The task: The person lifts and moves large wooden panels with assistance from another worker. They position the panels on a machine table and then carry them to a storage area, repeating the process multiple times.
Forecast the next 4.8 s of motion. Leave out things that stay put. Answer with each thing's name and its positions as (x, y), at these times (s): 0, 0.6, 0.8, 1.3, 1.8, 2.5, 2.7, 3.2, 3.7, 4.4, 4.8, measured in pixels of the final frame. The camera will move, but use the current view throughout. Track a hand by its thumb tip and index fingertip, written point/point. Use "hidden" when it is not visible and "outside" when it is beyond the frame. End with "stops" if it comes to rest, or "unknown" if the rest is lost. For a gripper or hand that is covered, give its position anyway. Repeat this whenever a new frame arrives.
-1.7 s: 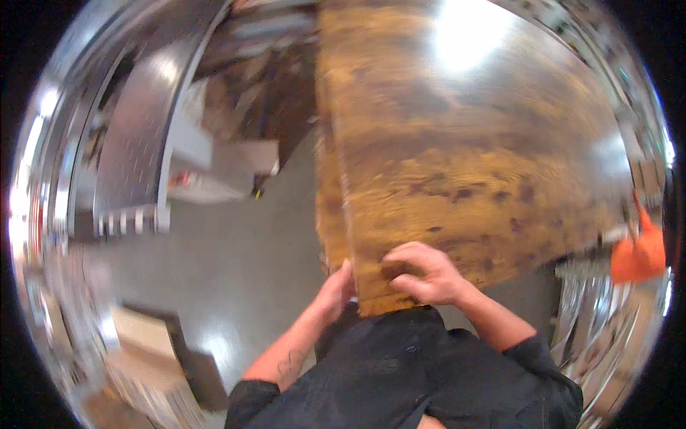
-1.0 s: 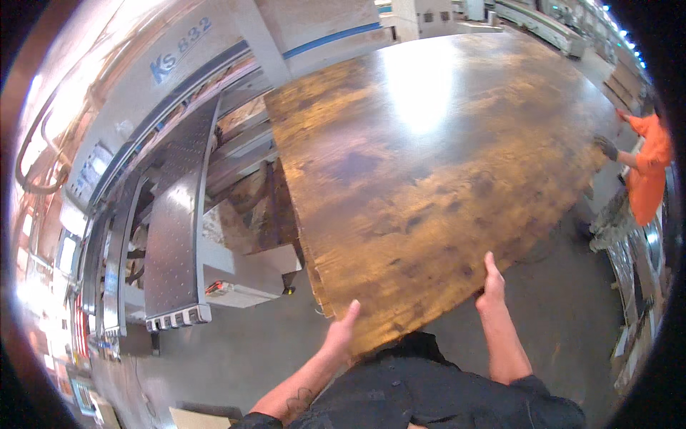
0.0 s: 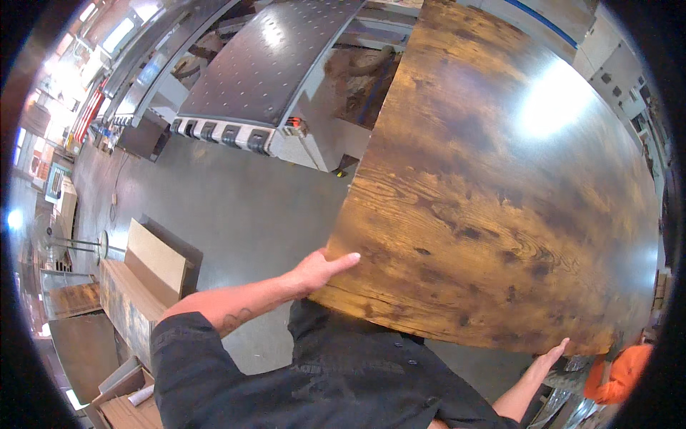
large rustic wood-grain panels (first bunch): (514, 188) (397, 154) (376, 139) (250, 102) (180, 101) (144, 99) (139, 105) (133, 89) (145, 61) (266, 39) (266, 39)
left hand: (357, 257)/(355, 256) (213, 195)/(226, 205) (195, 188)/(208, 198) (148, 142)/(160, 151) (122, 137)/(133, 144) (112, 123)/(119, 128) (109, 129)/(116, 133) (114, 106)/(119, 111) (131, 76)/(126, 75) (154, 51)/(157, 51) (149, 52)/(155, 51)
right hand: (569, 340)/(563, 330) (496, 354)/(486, 340) (484, 367)/(475, 349) (350, 326)/(361, 314) (209, 261)/(233, 259) (130, 200)/(147, 205) (121, 193)/(136, 196) (112, 153)/(123, 156) (127, 101)/(121, 108) (139, 65)/(138, 73) (123, 104)/(124, 108)

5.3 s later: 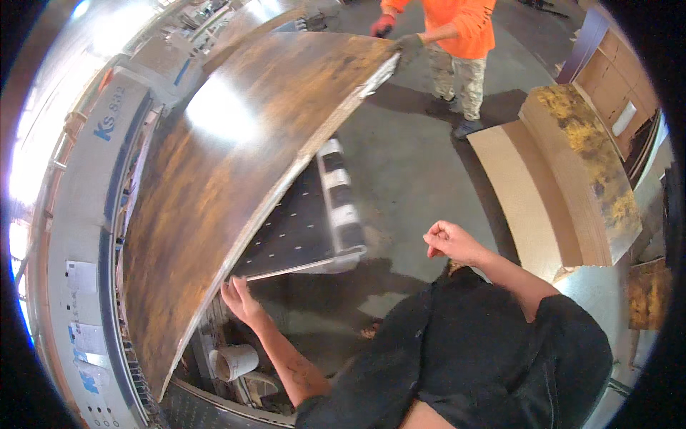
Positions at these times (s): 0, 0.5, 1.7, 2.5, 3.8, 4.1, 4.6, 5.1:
large rustic wood-grain panels (second bunch): (252, 16) (252, 16) (252, 16) (252, 16) (252, 16) (278, 2) (281, 1) (284, 3)
left hand: (236, 279)/(224, 277) (297, 124)/(277, 123) (368, 44)/(357, 50) (342, 8)/(337, 16) (303, 12)/(300, 22) (302, 16)/(298, 23) (300, 14)/(298, 23) (342, 23)/(350, 32)
right hand: (425, 234)/(428, 238) (449, 125)/(448, 133) (417, 20)/(421, 26) (433, 46)/(438, 50) (304, 2)/(313, 0) (304, 3)/(313, 2) (298, 0)/outside (310, 6)/(306, 9)

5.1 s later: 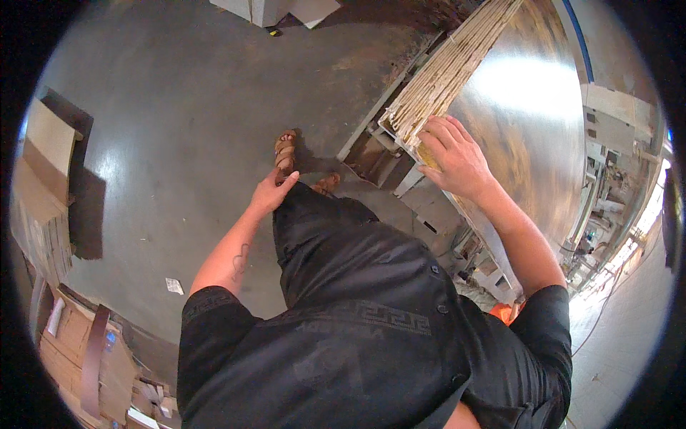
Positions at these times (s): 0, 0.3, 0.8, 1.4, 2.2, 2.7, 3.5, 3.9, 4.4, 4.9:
large rustic wood-grain panels (second bunch): (525, 134) (524, 135) (523, 160) (537, 176) (528, 185) (514, 177) (473, 179) (481, 199) (450, 154) (435, 139)
left hand: (297, 173)/(280, 167) (306, 172)/(287, 164) (309, 188)/(287, 178) (420, 190)/(409, 203) (405, 207)/(383, 196) (381, 251)/(367, 240) (211, 211)/(215, 192) (154, 167)/(163, 155) (167, 163)/(180, 151) (181, 169)/(186, 158)
right hand: (424, 166)/(423, 135) (420, 159)/(419, 138) (394, 179)/(405, 167) (462, 234)/(464, 228) (471, 264)/(465, 254) (483, 282)/(470, 276) (437, 292)/(423, 279) (412, 290)/(395, 284) (418, 286)/(404, 273) (435, 285)/(420, 279)

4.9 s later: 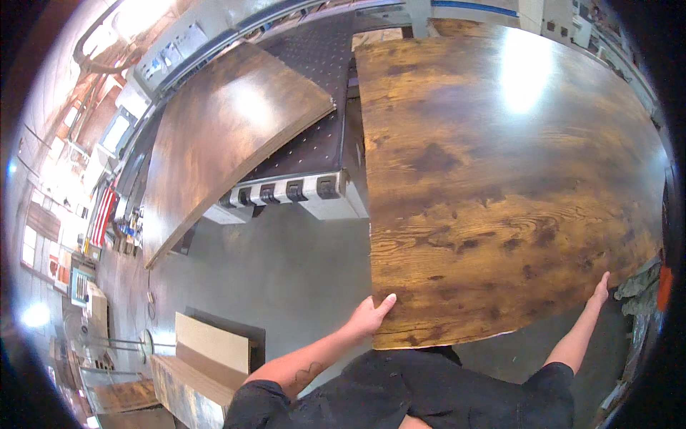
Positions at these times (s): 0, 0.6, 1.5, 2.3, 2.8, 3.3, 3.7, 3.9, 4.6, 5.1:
large rustic wood-grain panels (second bunch): (514, 182) (510, 182) (352, 218) (249, 196) (209, 210) (216, 177) (197, 172) (199, 183) (195, 142) (193, 143)
left hand: (392, 297)/(389, 297) (347, 305)/(351, 306) (132, 329)/(146, 330) (119, 251)/(128, 254) (126, 220)/(133, 222) (136, 183)/(143, 187) (137, 181)/(142, 185) (134, 187)/(140, 192) (137, 160)/(145, 161) (146, 135)/(153, 135)
right hand: (608, 269)/(598, 281) (618, 283)/(609, 293) outside (219, 387)/(246, 392) (133, 329)/(148, 339) (132, 256)/(139, 267) (137, 213)/(149, 221) (142, 222)/(154, 231) (135, 196)/(144, 200) (141, 174)/(148, 178)

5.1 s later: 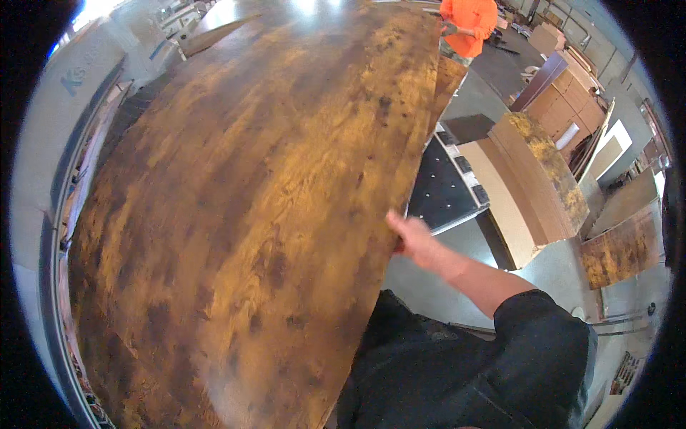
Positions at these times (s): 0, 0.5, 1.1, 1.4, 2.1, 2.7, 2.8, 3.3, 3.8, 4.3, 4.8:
large rustic wood-grain panels (first bunch): (447, 84) (447, 84) (447, 84) (447, 84) (447, 84) (447, 84) (447, 84) (447, 84) (447, 84) (453, 91) (452, 103)
large rustic wood-grain panels (second bunch): (279, 172) (251, 197) (247, 238) (215, 291) (235, 175) (258, 130) (268, 117) (301, 102) (301, 102) (314, 94) (302, 106)
left hand: outside outside outside outside (162, 415)/(160, 421) (196, 340)/(178, 342) (271, 279)/(235, 275) (434, 131)/(422, 120) (480, 124)/(472, 120) (448, 146)/(438, 156) (464, 166)/(455, 173)
right hand: (387, 216)/(380, 226) (362, 236)/(361, 235) (364, 282)/(359, 283) (329, 360)/(332, 363) (290, 298)/(326, 268) (396, 279)/(383, 273) (453, 238)/(437, 230) (509, 141)/(497, 143) (498, 86)/(490, 92) (429, 57)/(421, 67) (427, 64)/(420, 73)

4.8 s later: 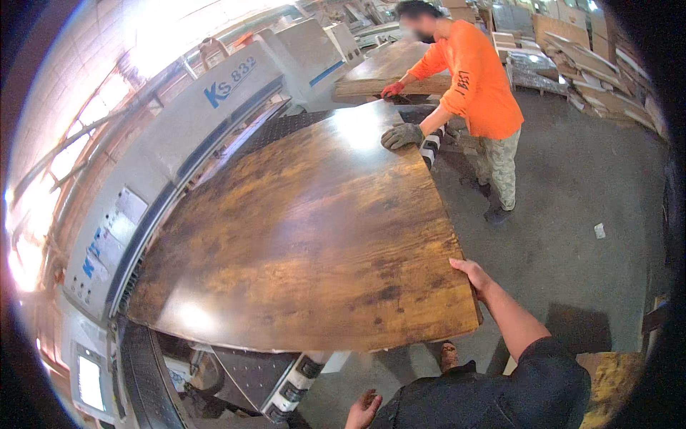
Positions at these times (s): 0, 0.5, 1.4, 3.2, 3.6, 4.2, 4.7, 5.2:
large rustic wood-grain panels (first bunch): (359, 350) (311, 334) (249, 393) hidden hidden hidden hidden hidden
large rustic wood-grain panels (second bunch): (300, 236) (286, 245) (260, 315) (253, 404) (255, 391) (253, 388) (241, 390) (228, 395)
left hand: (378, 399)/(375, 393) outside outside outside outside outside outside outside
right hand: (452, 262)/(444, 267) (455, 250)/(447, 251) (425, 403)/(420, 389) (397, 425)/(434, 406) (394, 427)/(426, 414) (396, 427)/(424, 415) (426, 417)/(429, 404) (443, 400)/(445, 388)

